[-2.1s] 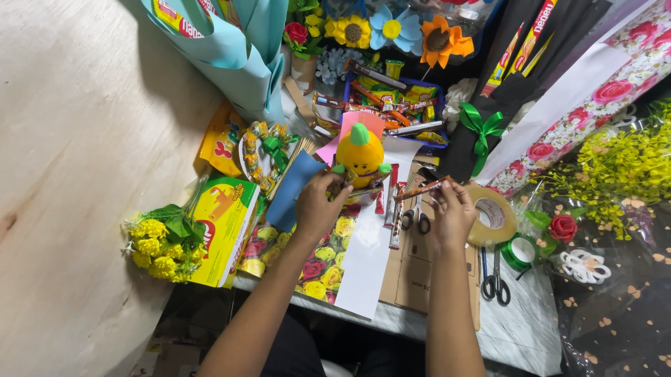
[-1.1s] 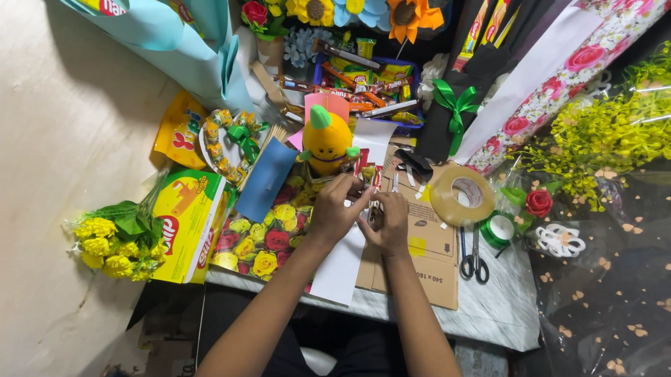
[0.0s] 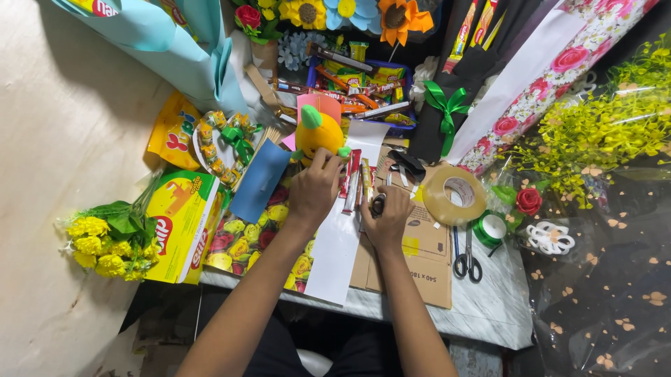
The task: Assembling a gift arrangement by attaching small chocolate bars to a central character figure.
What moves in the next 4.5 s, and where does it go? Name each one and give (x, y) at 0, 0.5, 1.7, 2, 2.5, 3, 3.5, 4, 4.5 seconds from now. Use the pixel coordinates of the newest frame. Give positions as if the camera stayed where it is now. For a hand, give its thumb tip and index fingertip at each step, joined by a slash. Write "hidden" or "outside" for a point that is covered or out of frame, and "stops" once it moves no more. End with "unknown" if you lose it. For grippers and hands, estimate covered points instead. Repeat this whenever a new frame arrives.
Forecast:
left hand: (341, 167)/(340, 163) (342, 154)/(343, 154) (340, 167)/(343, 163) (345, 157)/(345, 160) (355, 164)/(351, 161) (347, 165)/(346, 163) (356, 168)/(352, 168) (357, 172)/(356, 169) (356, 167)/(354, 163)
right hand: (365, 198)/(378, 191) (351, 208)/(356, 182) (356, 206)/(358, 179) (354, 207)/(355, 181) (345, 210)/(344, 186) (340, 215)/(338, 186) (340, 214)/(340, 183) (341, 213)/(345, 177) (342, 214)/(347, 178)

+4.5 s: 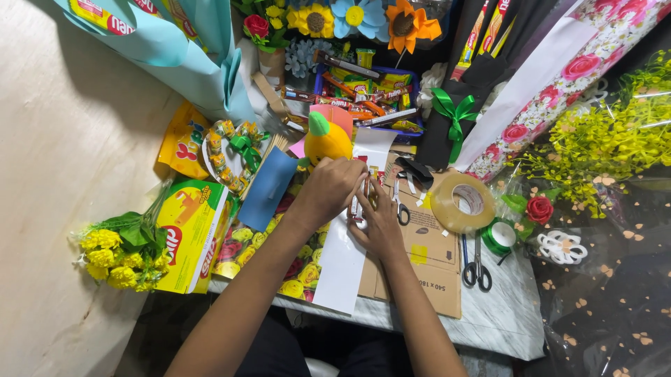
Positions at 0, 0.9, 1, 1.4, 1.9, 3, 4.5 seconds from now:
yellow plush figure with green tip on a box base: (327, 142) (327, 142) (327, 142) (327, 142) (326, 153) (333, 157) (333, 157)
red and silver Astor chocolate bar: (362, 196) (372, 191) (375, 189) (371, 182) (374, 188) (396, 184) (386, 198)
left hand: (365, 176)/(363, 172) (372, 173)/(373, 173) (370, 169)/(371, 162) (308, 190)/(292, 161) (327, 201)/(302, 173) (326, 204)/(309, 175) (323, 203)/(317, 177)
right hand: (350, 222)/(355, 186) (361, 220)/(360, 199) (363, 218)/(365, 193) (363, 212)/(364, 184) (376, 208)/(383, 198) (394, 202)/(411, 192) (374, 204)/(373, 183)

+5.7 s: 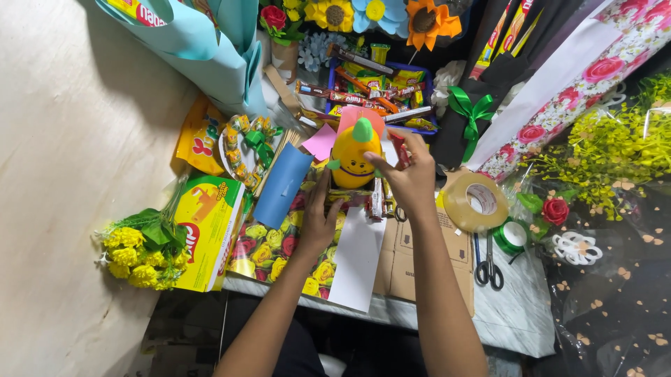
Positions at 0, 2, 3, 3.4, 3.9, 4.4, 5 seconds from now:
red and silver Astor chocolate bar: (403, 157) (410, 195) (377, 167) (424, 174) (413, 191) (410, 193) (396, 191)
left hand: (340, 198)/(327, 168) (425, 239)/(430, 241) outside (458, 345)/(454, 320) (387, 215)/(393, 218) (376, 225)/(382, 218) (365, 225)/(366, 219)
right hand: (364, 156)/(387, 129) (403, 207)/(408, 186) (371, 164)/(397, 134) (413, 167)/(422, 170) (422, 179)/(422, 181) (440, 170)/(429, 165) (395, 191)/(405, 168)

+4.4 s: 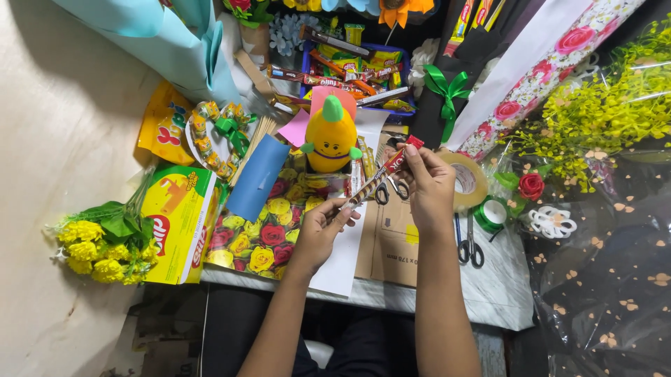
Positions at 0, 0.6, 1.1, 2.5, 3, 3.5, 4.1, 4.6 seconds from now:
red and silver Astor chocolate bar: (382, 175) (369, 173) (363, 169) (359, 172) (317, 169) (284, 145) (304, 151) (308, 160)
left hand: (349, 209)/(356, 201) (338, 209)/(340, 203) (335, 207)/(337, 203) (331, 210)/(331, 213) (270, 152)/(275, 154) (271, 112)/(281, 115) (310, 124)/(316, 125) (313, 145)/(316, 150)
right hand: (411, 150)/(400, 145) (368, 174)/(378, 150) (351, 175)/(361, 148) (381, 144)/(381, 140) (353, 186)/(357, 172) (343, 177)/(361, 163) (330, 191)/(368, 163) (331, 191)/(369, 163)

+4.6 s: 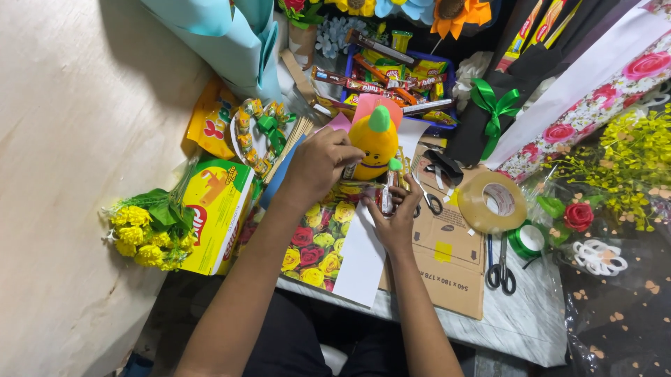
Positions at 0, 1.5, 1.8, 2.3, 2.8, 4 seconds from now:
red and silver Astor chocolate bar: (388, 191) (388, 191) (392, 186) (398, 189) (438, 175) (385, 192)
left hand: (356, 155)/(359, 160) (367, 183)/(341, 156) (362, 189)/(342, 156) (362, 190)/(336, 149) (397, 216)/(402, 205) (361, 187)/(357, 180)
right hand: (365, 200)/(407, 176) (413, 201)/(416, 192) (388, 200)/(394, 198) (400, 198)/(403, 198) (437, 199)/(430, 199) (408, 204)/(408, 194)

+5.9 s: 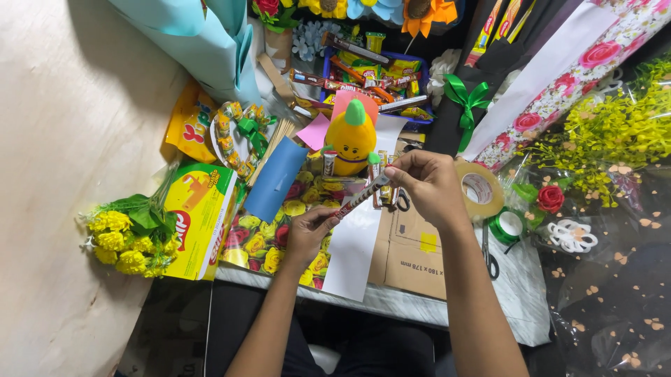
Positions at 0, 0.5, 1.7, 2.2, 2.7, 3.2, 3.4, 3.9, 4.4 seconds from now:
red and silver Astor chocolate bar: (360, 197) (365, 183) (368, 162) (366, 169) stops
left hand: (339, 219)/(339, 211) (337, 214)/(334, 198) (345, 217)/(329, 180) stops
right hand: (385, 171)/(387, 172) (381, 170)/(385, 158) (372, 160)/(371, 139) (372, 172)/(370, 159) (368, 164)/(370, 158) (374, 159)/(368, 152) (371, 161)/(370, 152) (376, 189)/(383, 181) (377, 198)/(382, 191)

